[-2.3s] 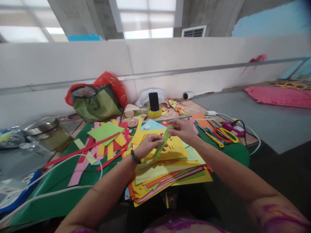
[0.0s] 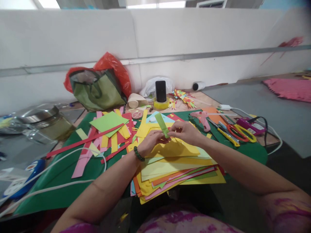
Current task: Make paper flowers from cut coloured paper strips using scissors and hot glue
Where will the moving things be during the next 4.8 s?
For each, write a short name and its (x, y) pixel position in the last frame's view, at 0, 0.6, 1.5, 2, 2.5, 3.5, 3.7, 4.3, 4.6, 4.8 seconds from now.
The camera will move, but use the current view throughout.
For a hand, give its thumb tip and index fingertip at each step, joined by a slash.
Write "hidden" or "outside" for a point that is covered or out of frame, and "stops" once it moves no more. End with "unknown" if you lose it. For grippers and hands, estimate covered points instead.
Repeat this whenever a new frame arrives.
light green paper strip: (162, 126) (159, 123) (166, 127) (162, 126) (161, 129) (156, 127) (154, 125) (155, 127) (154, 126) (155, 122)
left hand: (167, 134)/(170, 137) (166, 129)/(164, 134) (169, 132)/(167, 135) (167, 129)/(162, 133) (170, 132)/(167, 134) (167, 128)/(164, 131) (163, 125)/(161, 127) (165, 126)/(162, 129) (164, 126)/(161, 128) (163, 124)/(159, 129)
right hand: (167, 133)/(171, 136) (171, 135)/(171, 137) (169, 133)/(170, 125) (167, 137)/(167, 128) (170, 139)/(168, 130) (166, 132)/(166, 123) (163, 127)/(162, 119) (164, 130)/(164, 121) (164, 131)/(165, 122) (162, 129)/(165, 122)

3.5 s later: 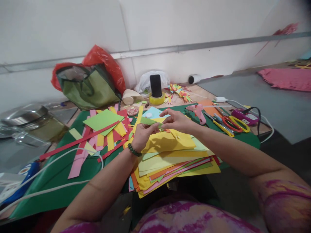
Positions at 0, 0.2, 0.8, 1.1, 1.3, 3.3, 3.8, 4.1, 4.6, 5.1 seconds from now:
light green paper strip: (151, 123) (149, 121) (150, 123) (149, 122) (150, 118) (157, 125) (160, 124) (162, 125) (165, 127) (164, 128)
scissors with red and yellow handles: (230, 122) (230, 122) (230, 122) (230, 122) (230, 122) (229, 118) (294, 127) (259, 137) (202, 153) (200, 151)
left hand: (161, 123)/(159, 127) (158, 120)/(156, 122) (160, 122)/(157, 124) (159, 122)/(157, 123) (157, 120)/(154, 124) (163, 129)/(162, 133) (163, 128)/(159, 132) (163, 129)/(163, 133) (166, 132)/(169, 134) (165, 132)/(168, 134)
right hand: (161, 127)/(161, 118) (158, 123)/(157, 114) (159, 125)/(159, 116) (159, 126)/(160, 117) (157, 125)/(160, 117) (234, 126)/(234, 122) (285, 130)/(275, 117) unknown

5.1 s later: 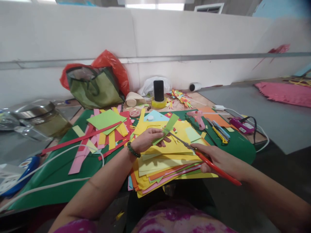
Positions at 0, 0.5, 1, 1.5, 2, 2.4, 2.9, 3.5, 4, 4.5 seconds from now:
light green paper strip: (166, 130) (151, 129) (157, 132) (164, 130) (167, 133) (166, 133) (169, 132) (170, 133) (170, 135) (171, 135)
scissors with red and yellow handles: (199, 153) (202, 130) (193, 133) (199, 131) stops
left hand: (167, 134)/(170, 136) (157, 121)/(158, 121) (160, 123)/(161, 122) (164, 126)/(163, 126) (170, 133)/(167, 133) (164, 134)/(169, 131) (165, 134)/(168, 132) (171, 132)/(169, 137) (173, 136)/(169, 140) (173, 135)/(169, 140)
right hand: (194, 166)/(187, 147) (198, 131)/(197, 125) (190, 131)/(190, 131) (168, 129)/(169, 128) (168, 132)/(169, 134) (169, 133)/(169, 133) (173, 133)/(169, 133) (172, 134)/(173, 136) (169, 136)/(173, 141) (174, 133)/(176, 135)

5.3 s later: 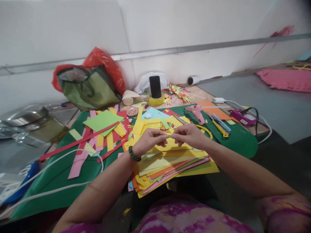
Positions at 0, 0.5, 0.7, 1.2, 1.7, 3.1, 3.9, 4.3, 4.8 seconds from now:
light green paper strip: (169, 136) (164, 138) (168, 138) (167, 134) (166, 133) (164, 137) (164, 137) (160, 133) (163, 131)
scissors with red and yellow handles: (197, 128) (197, 128) (197, 128) (191, 129) (217, 132) (207, 159) (207, 159) (209, 139) (196, 132)
left hand: (172, 137)/(168, 140) (168, 128)/(169, 139) (171, 139)/(167, 142) (169, 136)/(166, 138) (167, 135)/(165, 136) (166, 138)/(165, 140) (167, 139)/(165, 140) (168, 137)/(164, 139) (164, 135)/(166, 146)
right hand: (168, 137)/(173, 141) (172, 135)/(170, 137) (173, 138)/(169, 138) (196, 136)/(194, 127) (211, 140)/(205, 127) (213, 179)/(190, 153) (205, 177)/(191, 157) (201, 138)/(201, 132) (195, 132)/(195, 129)

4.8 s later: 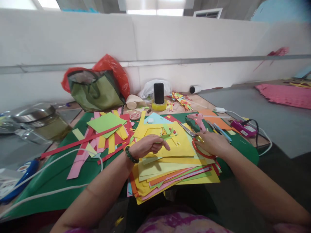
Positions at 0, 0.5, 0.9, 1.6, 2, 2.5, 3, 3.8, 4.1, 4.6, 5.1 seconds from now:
light green paper strip: (166, 137) (169, 140) (169, 143) (171, 139) (168, 138) (169, 138) (171, 139) (167, 137) stops
scissors with red and yellow handles: (198, 140) (204, 139) (204, 139) (204, 139) (204, 139) (204, 139) (204, 139) (198, 139) (210, 139) (208, 158) (207, 159)
left hand: (166, 140)/(168, 151) (169, 140)/(165, 148) (168, 136)/(163, 143) (170, 140)/(168, 143) (172, 142)/(171, 137) (171, 140)/(169, 141) stops
right hand: (196, 139)/(196, 136) (170, 143)/(168, 136) (173, 149)/(168, 139) (170, 142)/(169, 140) (172, 139)/(170, 142) (170, 140)/(172, 145) (172, 141)/(176, 147) (200, 145)/(198, 138) (204, 139)/(204, 129) (209, 178)/(192, 148) (213, 178)/(191, 151)

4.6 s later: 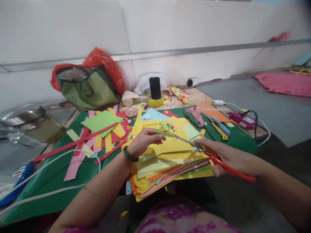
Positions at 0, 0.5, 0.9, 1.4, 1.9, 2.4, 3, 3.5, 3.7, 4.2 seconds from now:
light green paper strip: (163, 133) (163, 134) (163, 134) (163, 134) (163, 135) (163, 136) (163, 136) (164, 138) (164, 138) (167, 138)
left hand: (167, 136)/(165, 137) (167, 137)/(165, 138) (167, 137)/(165, 139) (168, 138)/(165, 139) (167, 139)/(165, 140) (168, 139)/(168, 142) (169, 141)/(168, 143) (170, 144)/(170, 146) (170, 143)/(170, 147) (168, 138)/(166, 143)
right hand: (207, 173)/(190, 143) (211, 173)/(189, 146) (207, 172)/(187, 147) (211, 174)/(186, 148) (203, 173)/(188, 150) (201, 176)/(189, 148) (200, 175)/(190, 148) (196, 174)/(189, 149) (196, 171)/(189, 150) (203, 166)/(194, 142)

